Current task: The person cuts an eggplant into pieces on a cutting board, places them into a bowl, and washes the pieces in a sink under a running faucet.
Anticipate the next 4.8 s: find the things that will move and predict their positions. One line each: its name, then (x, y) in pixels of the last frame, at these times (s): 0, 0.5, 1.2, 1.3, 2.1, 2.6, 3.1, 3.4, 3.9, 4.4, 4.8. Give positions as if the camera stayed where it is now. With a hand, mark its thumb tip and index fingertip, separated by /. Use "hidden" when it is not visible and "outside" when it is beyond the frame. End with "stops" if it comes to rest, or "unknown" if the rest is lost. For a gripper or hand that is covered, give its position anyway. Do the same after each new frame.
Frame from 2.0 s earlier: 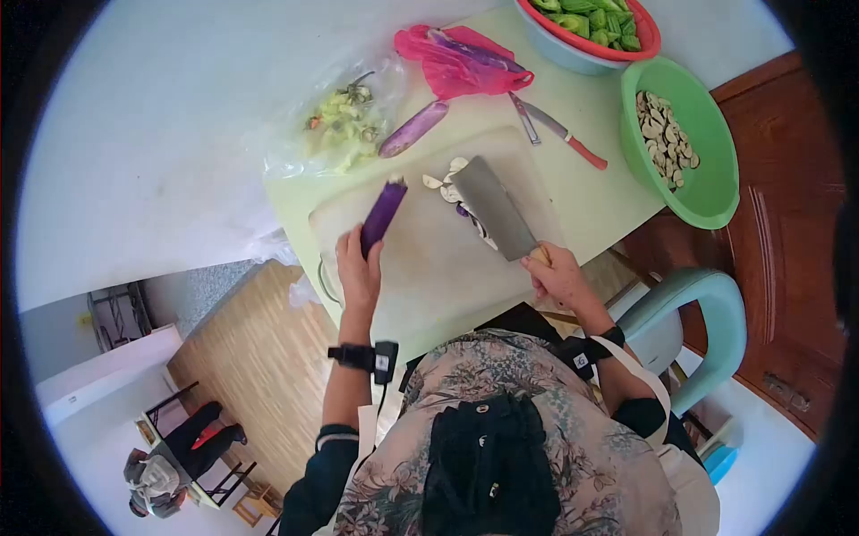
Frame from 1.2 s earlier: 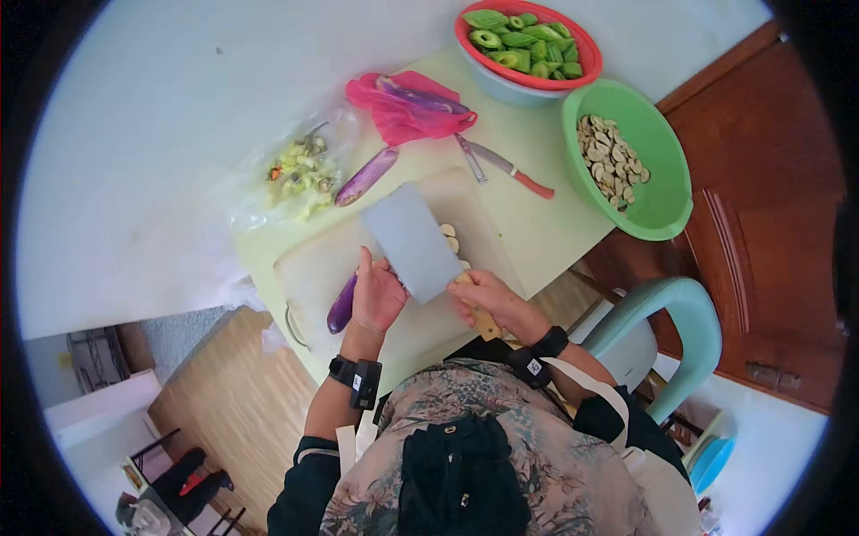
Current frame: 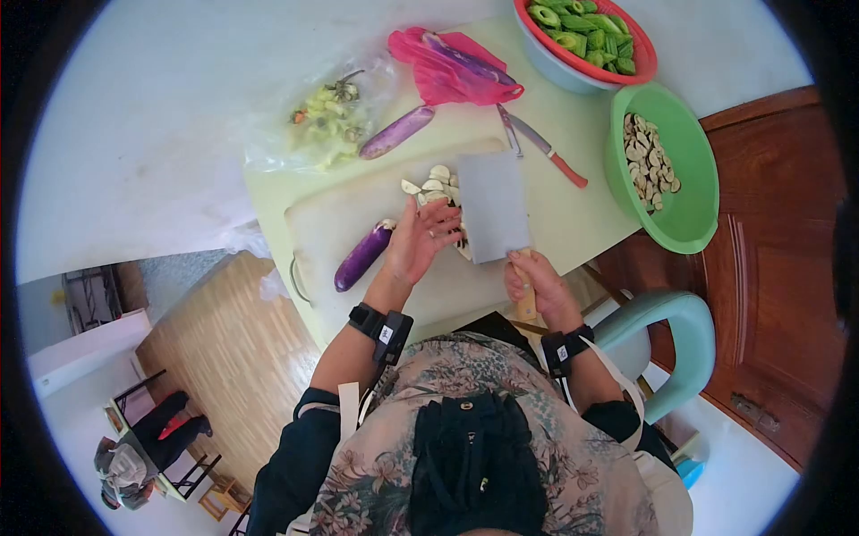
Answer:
cleaver with wooden handle: (494, 209) (488, 210) (506, 228) (497, 227) (590, 213) (701, 207) (700, 217) (702, 221) (544, 224) (587, 255) (567, 246)
bunch of eggplant slices: (442, 192) (437, 201) (463, 216) (465, 217) (585, 189) (666, 191) (649, 162) stops
small eggplant piece: (409, 186) (409, 186) (409, 186) (409, 186) (409, 186) (409, 186) (409, 186) (409, 186) (431, 180) (590, 129) hidden
left hand: (405, 196)/(446, 203) (388, 205)/(438, 203) (468, 212)/(447, 179) (477, 222)/(452, 185) (601, 218)/(597, 168) (682, 164)/(674, 145) (701, 194)/(704, 179) (661, 169)/(665, 150) (433, 196)/(441, 180) (593, 140)/(597, 119) (547, 187)/(553, 170)
right hand: (513, 253)/(513, 265) (500, 253)/(501, 265) (504, 270)/(504, 277) (494, 268)/(495, 275) (559, 256)/(560, 265) (692, 229)/(683, 233) (682, 246)/(676, 245) (669, 267)/(664, 267) (540, 280)/(539, 283) (572, 305)/(571, 310) (562, 299)/(562, 304)

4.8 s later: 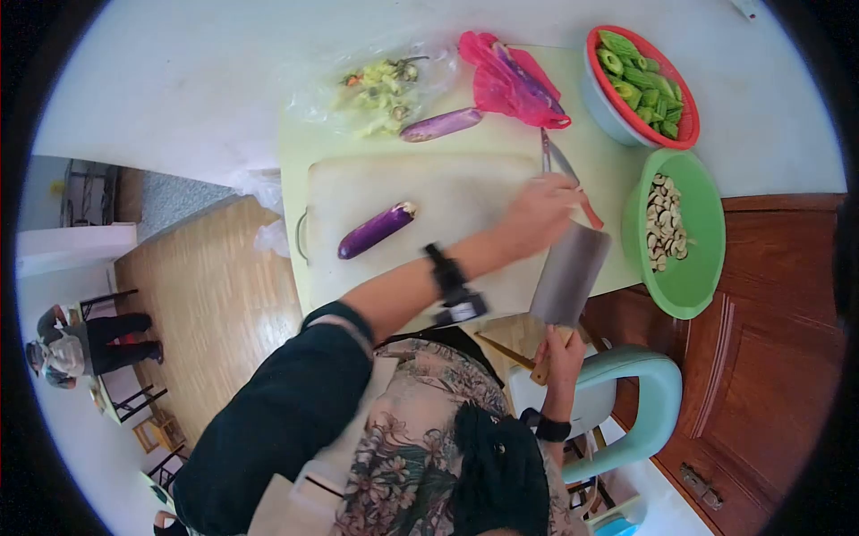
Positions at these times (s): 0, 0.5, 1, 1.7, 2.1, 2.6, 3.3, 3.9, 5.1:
cleaver with wooden handle: (569, 277) (429, 219) (420, 228) (410, 218) (394, 201) (409, 223) (412, 223) (415, 209) (401, 210)
dark purple eggplant half: (376, 230) (397, 230) stops
left hand: (570, 216)/(580, 201) (390, 248)/(388, 218) (406, 240)/(410, 218) stops
right hand: (551, 325)/(550, 331) (460, 267)/(464, 244) (463, 271)/(463, 252) (452, 261)/(453, 248) (433, 247)/(436, 235) (450, 270)/(455, 261) (454, 269)/(457, 256) (446, 255)/(451, 243) (437, 251)/(440, 245)

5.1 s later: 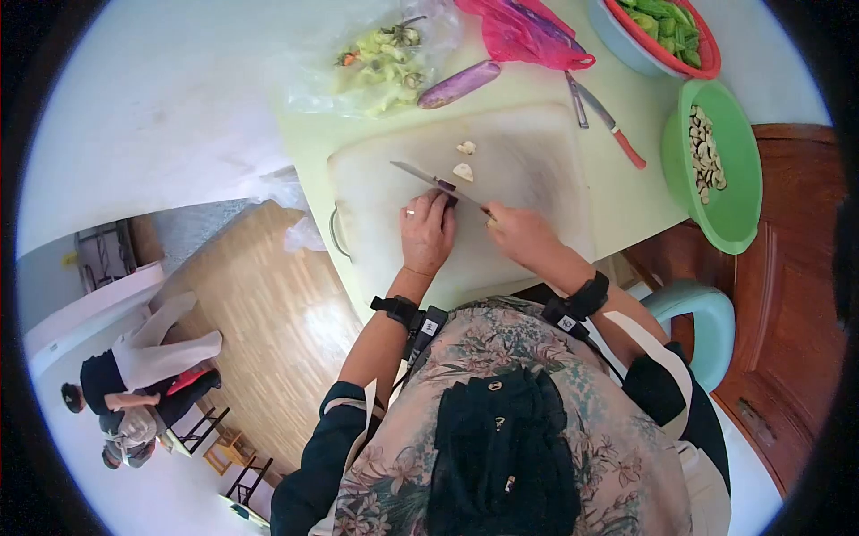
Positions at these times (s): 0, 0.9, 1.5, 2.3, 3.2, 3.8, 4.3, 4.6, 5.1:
cleaver with wooden handle: (440, 185) (448, 195) (460, 210) (431, 188) (443, 202) (454, 209) (461, 223) (428, 198) (459, 224)
dark purple eggplant half: (443, 202) (442, 207) (440, 214) (440, 211) (439, 219) (439, 219) (434, 226) (436, 219) (433, 226)
left hand: (447, 211)/(446, 193) (448, 212)/(444, 200) (445, 213)/(441, 201) (444, 211)/(442, 202) (445, 213)/(442, 210) (440, 220)/(439, 208) stops
right hand: (489, 222)/(490, 214) (500, 236)/(503, 229) (513, 253)/(513, 238) (478, 229)/(480, 216) (492, 241)/(497, 234) (509, 252)/(506, 233) (515, 266)/(513, 250) (479, 240)/(478, 225) (511, 268)/(510, 250)

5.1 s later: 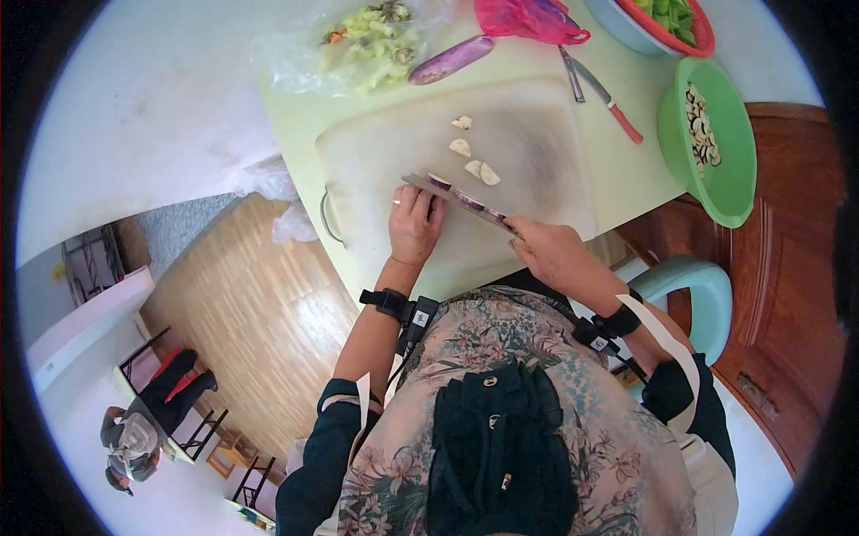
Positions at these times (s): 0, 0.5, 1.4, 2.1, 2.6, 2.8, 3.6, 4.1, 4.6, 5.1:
cleaver with wooden handle: (459, 201) (458, 199) (465, 208) (417, 171) (460, 210) (459, 210) (441, 183) (460, 214) (407, 186) (455, 213)
left hand: (436, 200)/(433, 190) (436, 202)/(431, 192) (434, 201)/(432, 192) (434, 199)/(433, 191) (433, 209)/(432, 191) (434, 210)/(431, 192) (433, 205)/(429, 196) (431, 209)/(427, 207) stops
right hand: (516, 245)/(514, 226) (512, 244)/(511, 226) (522, 253)/(519, 235) (472, 214)/(472, 198) (518, 256)/(516, 238) (517, 253)/(518, 237) (495, 228)/(493, 209) (518, 258)/(514, 239) (466, 223)/(464, 206) (514, 258)/(511, 239)

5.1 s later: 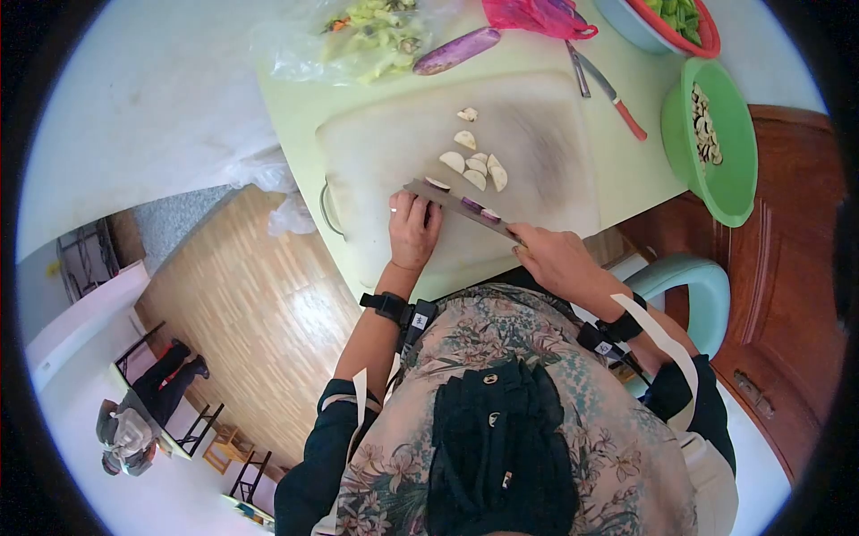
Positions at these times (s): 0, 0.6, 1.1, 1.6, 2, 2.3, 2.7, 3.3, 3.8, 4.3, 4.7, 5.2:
cleaver with wooden handle: (460, 206) (421, 182) (471, 164) (481, 192) (461, 177) (447, 166) (475, 187) (473, 188) (439, 170) (474, 196) (481, 199) (438, 171)
dark purple eggplant half: (428, 213) (428, 209) (446, 189) (449, 197) (450, 192) (450, 191) (448, 194) stops
left hand: (433, 205)/(430, 195) (433, 203)/(430, 191) (452, 196)/(446, 175) (456, 194)/(449, 181) (457, 194)/(449, 175) (458, 194)/(450, 174) (455, 193)/(447, 178) (454, 195)/(446, 180) (453, 192)/(446, 178) (451, 193)/(444, 184) (449, 195)/(443, 187) (452, 192)/(446, 180)
right hand: (520, 253)/(516, 233) (476, 224)/(476, 209) (519, 211)/(518, 194) (540, 237)/(535, 216) (518, 223)/(515, 205) (499, 209)/(499, 193) (532, 234)/(528, 212) (527, 236)/(525, 216) (496, 214)/(495, 196) (531, 244)/(526, 222) (536, 244)/(535, 225) (493, 214)/(489, 195)

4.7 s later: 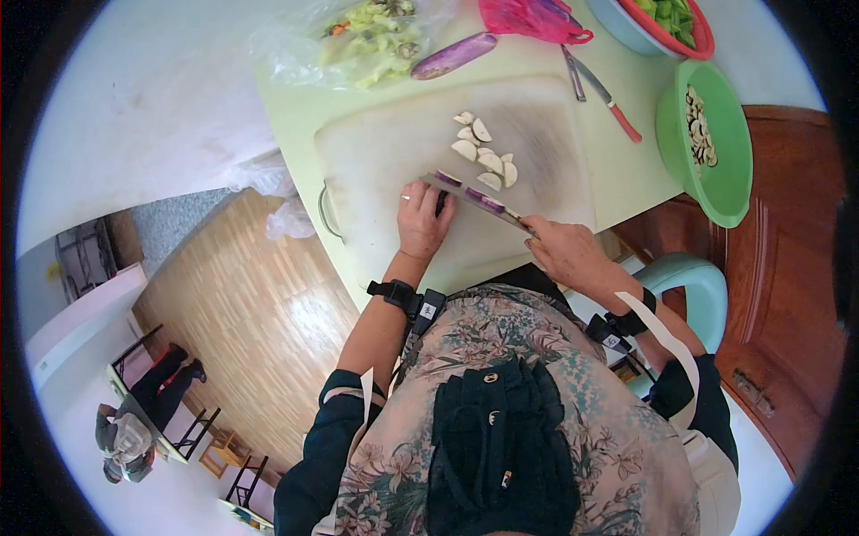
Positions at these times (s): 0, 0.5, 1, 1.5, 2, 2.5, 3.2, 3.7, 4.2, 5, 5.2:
cleaver with wooden handle: (478, 201) (436, 173) (461, 177) (468, 206) (439, 186) (447, 171) (462, 204) (421, 182) (464, 212) (450, 210) (421, 189)
dark purple eggplant half: (440, 202) (442, 197) (443, 197) (438, 207) (437, 208) (442, 203) (436, 210) (437, 208) (434, 214) stops
left hand: (446, 197)/(440, 189) (449, 194)/(444, 183) (446, 200)/(441, 186) (444, 204)/(438, 192) (444, 203)/(440, 191) (445, 201)/(441, 189) (442, 204)/(435, 196) (443, 203)/(437, 193) (440, 209)/(435, 198) stops
right hand: (532, 245)/(531, 226) (489, 215)/(486, 197) (513, 226)/(510, 204) (527, 252)/(524, 230) (495, 229)/(495, 216) (493, 220)/(493, 200) (518, 250)/(515, 231) (477, 221)/(476, 202) (520, 255)/(516, 233) (514, 250)/(512, 234) (483, 229)/(479, 212)

